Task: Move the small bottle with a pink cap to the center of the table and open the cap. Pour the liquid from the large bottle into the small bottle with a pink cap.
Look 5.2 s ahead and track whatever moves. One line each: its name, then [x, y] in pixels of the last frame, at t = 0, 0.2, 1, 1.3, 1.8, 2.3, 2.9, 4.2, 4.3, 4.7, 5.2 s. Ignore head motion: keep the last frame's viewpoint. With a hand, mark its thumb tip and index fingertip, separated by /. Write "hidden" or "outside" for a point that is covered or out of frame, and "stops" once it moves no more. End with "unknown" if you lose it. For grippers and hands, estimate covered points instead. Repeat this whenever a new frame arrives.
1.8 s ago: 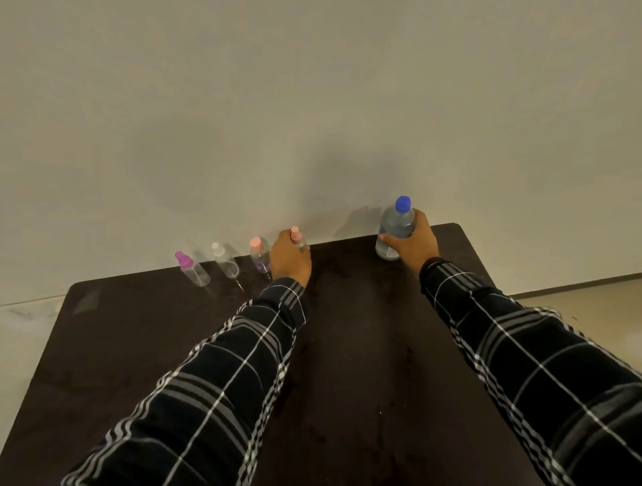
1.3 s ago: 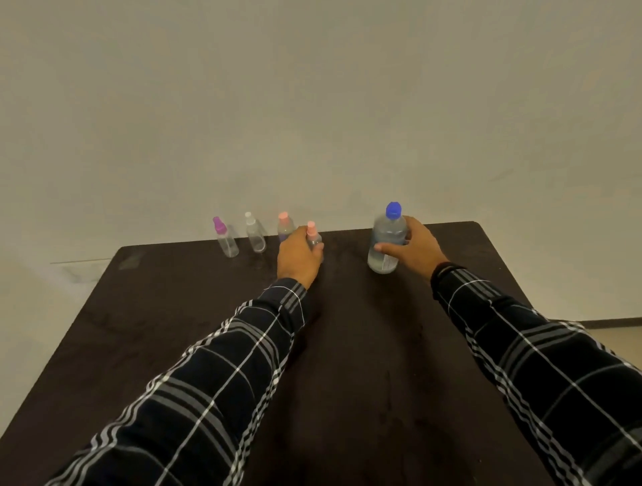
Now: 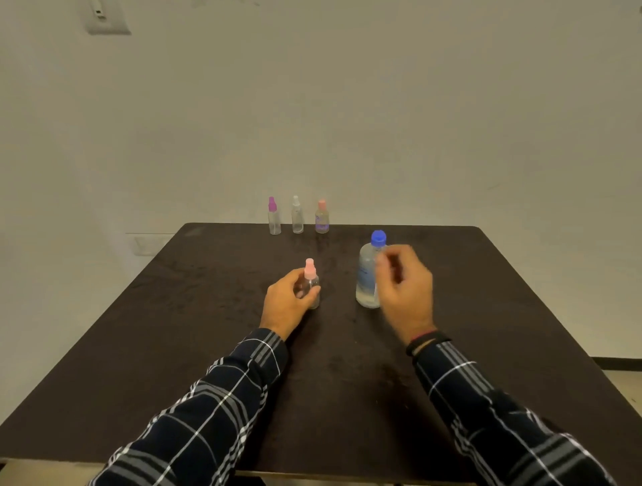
pink spray cap with tube: [310, 269] [309, 268] [309, 268] [307, 268] [310, 267] [311, 254] [342, 293] [321, 339] stops
blue bottle cap: [378, 238] [378, 238] [378, 238] [378, 238] [378, 238] [378, 238] [378, 238] [379, 236] [378, 236] [388, 228] [383, 323]
left hand: [317, 291]/[313, 275] [315, 291]/[311, 273] [313, 292]/[312, 275] [313, 291]/[311, 273] [313, 293]/[314, 275] [316, 293]/[313, 276] [316, 293]/[311, 275] [312, 299]/[306, 282] stops
right hand: [376, 257]/[378, 258] [312, 274]/[323, 267] [302, 274]/[312, 258] [309, 271]/[305, 259] [304, 266]/[309, 247] [310, 252]/[310, 247] [339, 291]/[337, 296] [368, 239]/[382, 234] [371, 237]/[380, 235] [390, 231]/[390, 219] [377, 328]/[381, 319]

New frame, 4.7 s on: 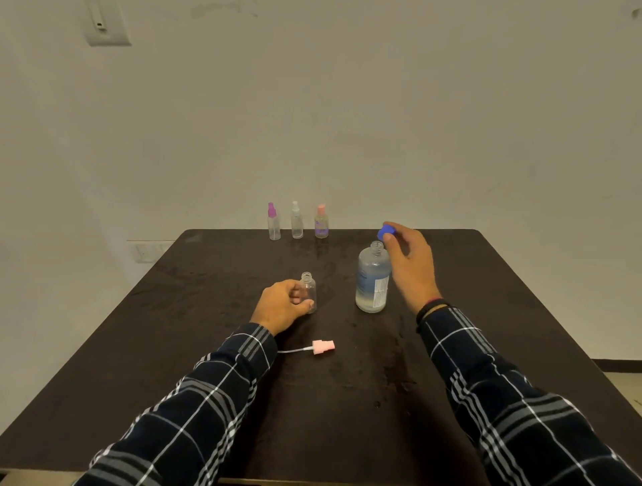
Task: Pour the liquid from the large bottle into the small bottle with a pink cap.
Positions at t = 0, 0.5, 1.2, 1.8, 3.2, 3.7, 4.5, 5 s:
large clear bottle with blue label: [373, 280] [373, 280] [370, 277] [346, 267] [332, 271] stops
blue bottle cap: [386, 233] [383, 327] [390, 332] stops
right hand: [388, 235]/[388, 223] [377, 333]/[380, 323] [357, 280]/[372, 258] [341, 286]/[343, 247] [334, 292]/[327, 252] stops

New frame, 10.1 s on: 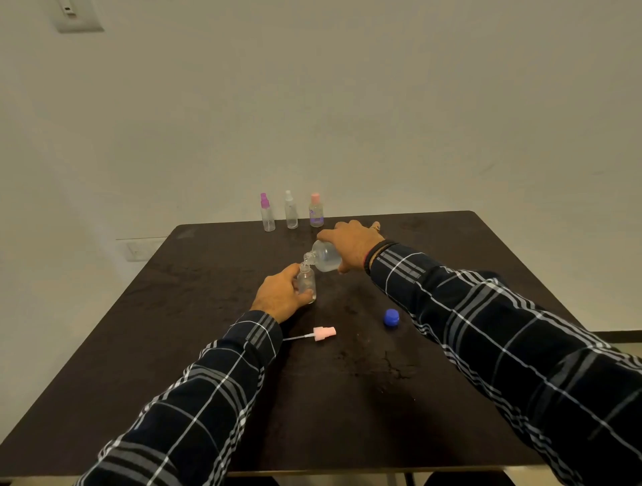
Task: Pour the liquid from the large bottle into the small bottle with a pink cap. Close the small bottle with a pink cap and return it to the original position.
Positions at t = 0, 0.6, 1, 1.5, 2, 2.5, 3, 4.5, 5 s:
pink spray cap with tube: [322, 333] [322, 333] [322, 333] [322, 333] [322, 333] [322, 333] [322, 333] [331, 306] [325, 224]
large clear bottle with blue label: [330, 256] [329, 256] [329, 255] [329, 255] [328, 255] [328, 255] [337, 252] [353, 245] [353, 245]
right hand: [341, 275]/[322, 241] [340, 274]/[321, 240] [340, 274]/[321, 240] [340, 273]/[321, 239] [340, 273]/[321, 239] [340, 273]/[321, 239] [329, 267]/[337, 232] [330, 312]/[328, 302] [326, 229]/[320, 220]

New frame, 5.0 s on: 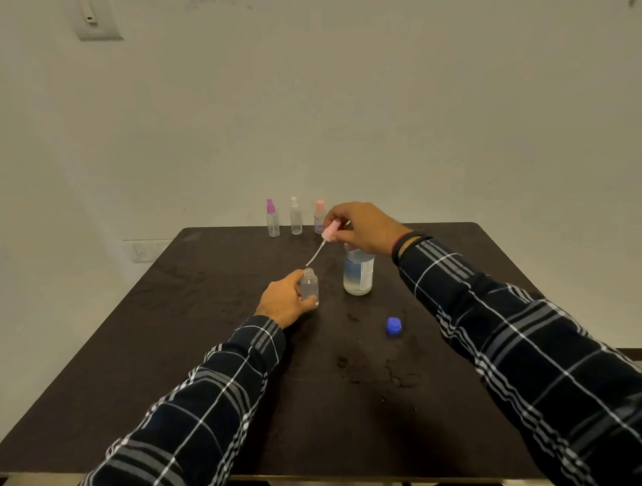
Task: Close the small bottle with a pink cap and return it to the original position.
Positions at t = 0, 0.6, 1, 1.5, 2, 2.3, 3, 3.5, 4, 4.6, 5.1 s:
small clear bottle for pink spray cap: [309, 288] [309, 289] [309, 287] [309, 288] [310, 289] [310, 288] [309, 289] [309, 290] [305, 288] [255, 231] [253, 222]
pink spray cap with tube: [330, 231] [309, 266] [307, 266] [308, 266] [309, 267] [309, 266] [309, 266] [309, 268] [304, 268] [251, 214] [250, 206]
large clear bottle with blue label: [358, 266] [358, 266] [358, 266] [358, 266] [358, 266] [358, 266] [358, 266] [358, 266] [363, 261] [338, 240] [327, 236]
left hand: [315, 298]/[309, 275] [315, 299]/[307, 277] [314, 299]/[306, 273] [314, 299]/[306, 274] [314, 300]/[307, 275] [314, 299]/[306, 273] [316, 298]/[305, 270] [316, 298]/[307, 275] [310, 297]/[305, 276] [260, 237]/[253, 228] [260, 230]/[251, 222]
right hand: [331, 236]/[326, 227] [314, 265]/[305, 264] [293, 262]/[324, 264] [300, 266]/[304, 256] [305, 264]/[307, 262] [305, 264]/[308, 262] [308, 266]/[309, 262] [329, 259]/[337, 261] [354, 267]/[363, 235] stops

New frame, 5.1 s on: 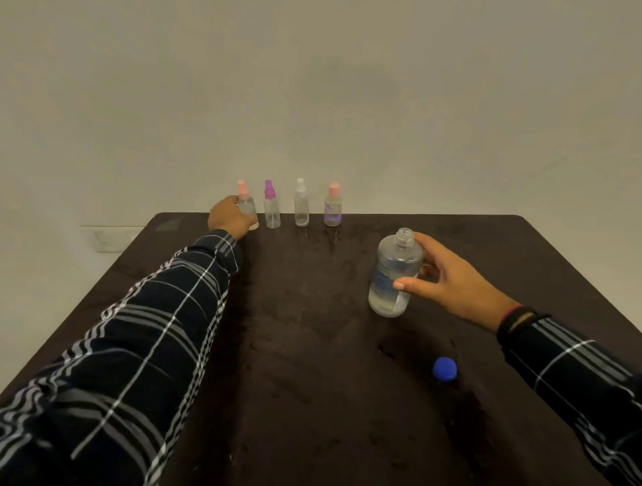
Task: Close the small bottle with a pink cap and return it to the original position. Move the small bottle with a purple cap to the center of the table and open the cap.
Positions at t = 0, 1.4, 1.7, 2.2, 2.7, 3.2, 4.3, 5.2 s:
small spray bottle with purple cap: [271, 204] [274, 207] [273, 211] [301, 243] [323, 285] [325, 277] [345, 331] [347, 331]
left hand: [255, 220]/[244, 209] [272, 196]/[263, 182] [266, 196]/[259, 186] [296, 220]/[292, 199] [318, 264]/[320, 243] [323, 266]/[323, 243] [346, 327]/[334, 311] [343, 334]/[335, 311]
right hand: [395, 284]/[396, 234] [396, 285]/[398, 237] [396, 284]/[399, 238] [394, 285]/[399, 236] [395, 286]/[401, 239] [392, 286]/[398, 240] [326, 314]/[342, 305] [332, 313]/[328, 284]

